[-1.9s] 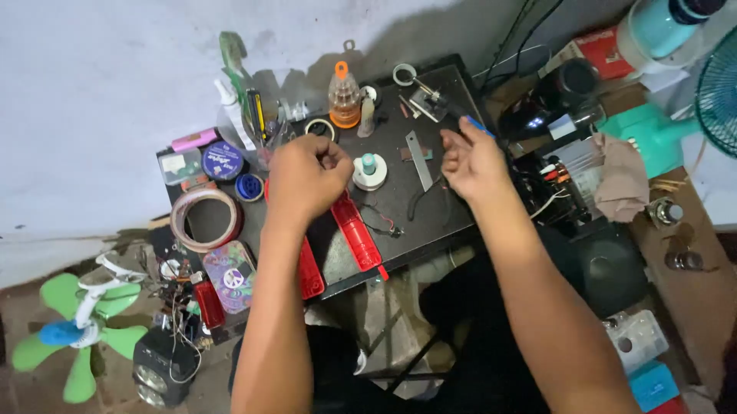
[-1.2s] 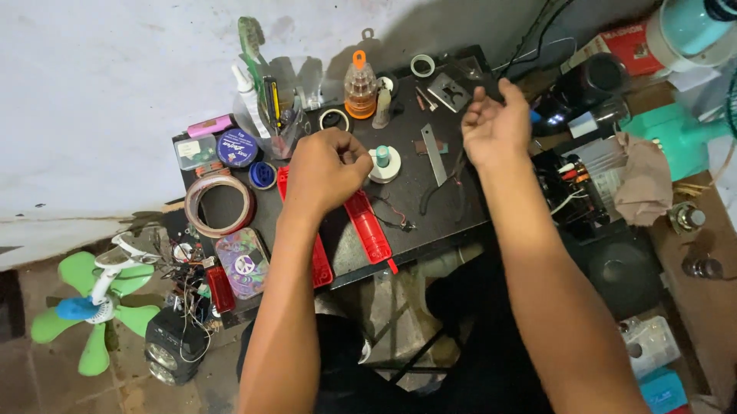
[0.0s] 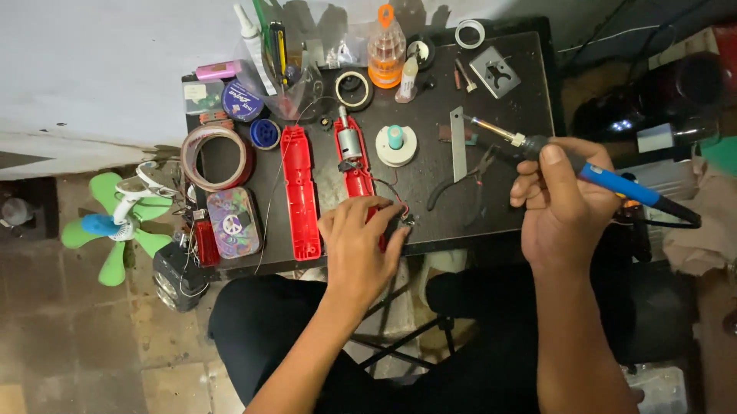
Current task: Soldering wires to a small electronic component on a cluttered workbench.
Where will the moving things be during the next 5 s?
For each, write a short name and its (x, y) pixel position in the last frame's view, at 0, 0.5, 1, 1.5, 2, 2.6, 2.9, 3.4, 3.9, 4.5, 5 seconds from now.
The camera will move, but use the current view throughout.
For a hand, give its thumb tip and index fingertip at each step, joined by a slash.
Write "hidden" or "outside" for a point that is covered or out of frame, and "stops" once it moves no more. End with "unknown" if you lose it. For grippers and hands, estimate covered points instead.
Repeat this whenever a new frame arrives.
blue-handled soldering iron: (570, 164) (568, 166) (540, 160) (528, 159) (537, 125) (500, 100) (498, 100) (491, 96) (486, 99) stops
red and black wires with small switch: (403, 210) (395, 208) (391, 194) (393, 180) (401, 156) stops
left hand: (404, 227)/(397, 208) (376, 207)/(383, 190) (370, 176)/(373, 171) (369, 164)/(373, 163) (381, 137)/(381, 136) (383, 140)/(389, 136) (381, 141)/(386, 136) stops
right hand: (548, 147)/(548, 145) (543, 149)/(547, 143) (518, 145)/(521, 137) (504, 147)/(509, 137) (528, 113)/(514, 123) (491, 86)/(482, 100) (488, 86)/(477, 102) (478, 85)/(470, 99) (472, 84)/(465, 102) (470, 87)/(463, 103) (467, 87)/(461, 102)

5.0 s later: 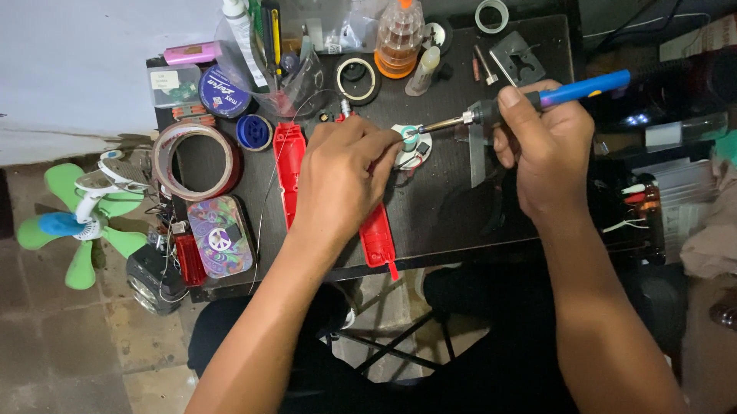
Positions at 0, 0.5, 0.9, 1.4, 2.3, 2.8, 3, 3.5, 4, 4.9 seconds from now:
right hand: (505, 88)/(493, 104) (514, 89)/(504, 104) (512, 92)/(515, 111) (508, 91)/(511, 116) stops

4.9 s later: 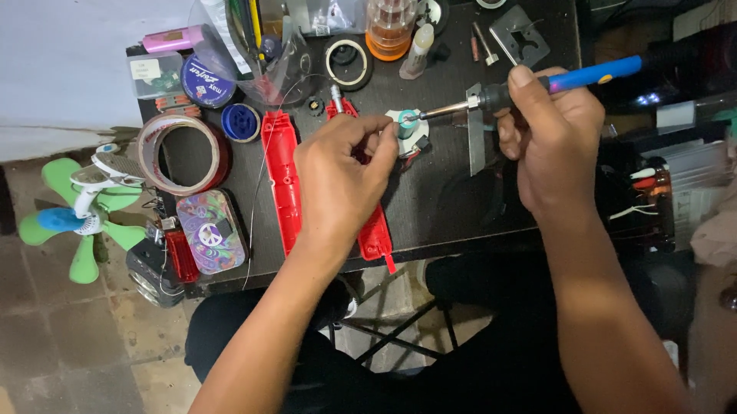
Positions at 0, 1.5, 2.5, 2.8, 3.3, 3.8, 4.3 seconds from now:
blue-handled soldering iron: (532, 89) (537, 88) (554, 83) (574, 82) (579, 82) (580, 83) (584, 89)
thin silver solder wire: (266, 153) (266, 153) (266, 153) (266, 153) (266, 153) (266, 153) (254, 178)
red and black wires with small switch: (415, 153) (408, 206) stops
left hand: (390, 129)/(394, 134) (404, 144)/(383, 116) (402, 145)/(392, 107) (410, 138)/(402, 117) (420, 143)/(408, 148) (353, 128)/(379, 89) (311, 117)/(330, 90)
right hand: (516, 75)/(516, 102) (514, 76)/(519, 100) (536, 71)/(540, 97) (563, 71)/(562, 92) (571, 65)/(576, 94) (574, 66)/(572, 94) (574, 70)/(576, 100)

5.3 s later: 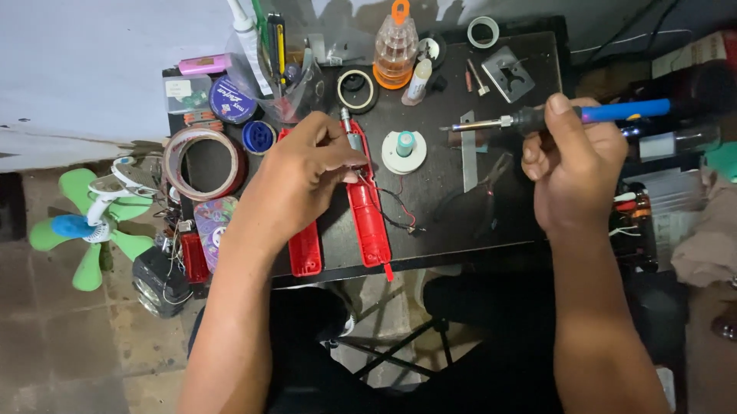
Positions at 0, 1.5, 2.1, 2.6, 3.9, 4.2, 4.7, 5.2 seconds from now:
blue-handled soldering iron: (558, 116) (558, 121) (544, 125) (529, 122) (517, 125) stops
thin silver solder wire: (346, 170) (360, 162) (378, 147) (384, 129) stops
left hand: (342, 169)/(366, 161) (360, 154)/(372, 150) (373, 140)/(379, 134) (376, 132)/(377, 122) (376, 134)/(375, 123) (376, 132)/(375, 124) stops
right hand: (551, 101)/(553, 123) (566, 104)/(539, 112) (545, 109)/(526, 117) (514, 109)/(505, 117) (500, 114)/(492, 120) (500, 116)/(492, 122) (496, 116)/(496, 126) (498, 113)/(498, 127)

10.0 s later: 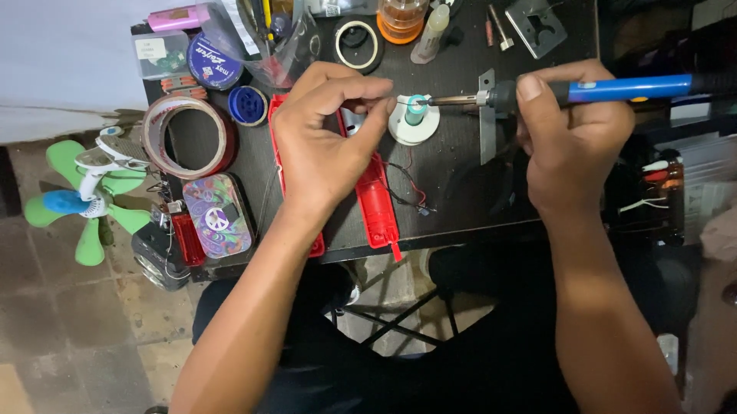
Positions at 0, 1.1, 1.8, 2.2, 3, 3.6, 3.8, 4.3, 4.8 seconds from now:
blue-handled soldering iron: (554, 93) (554, 88) (553, 90) (574, 86) (556, 91) (554, 97) stops
right hand: (526, 82)/(526, 94) (532, 76)/(532, 90) (529, 79)/(531, 91) (550, 72)/(549, 87) (530, 78)/(529, 90) (530, 81)/(525, 95) stops

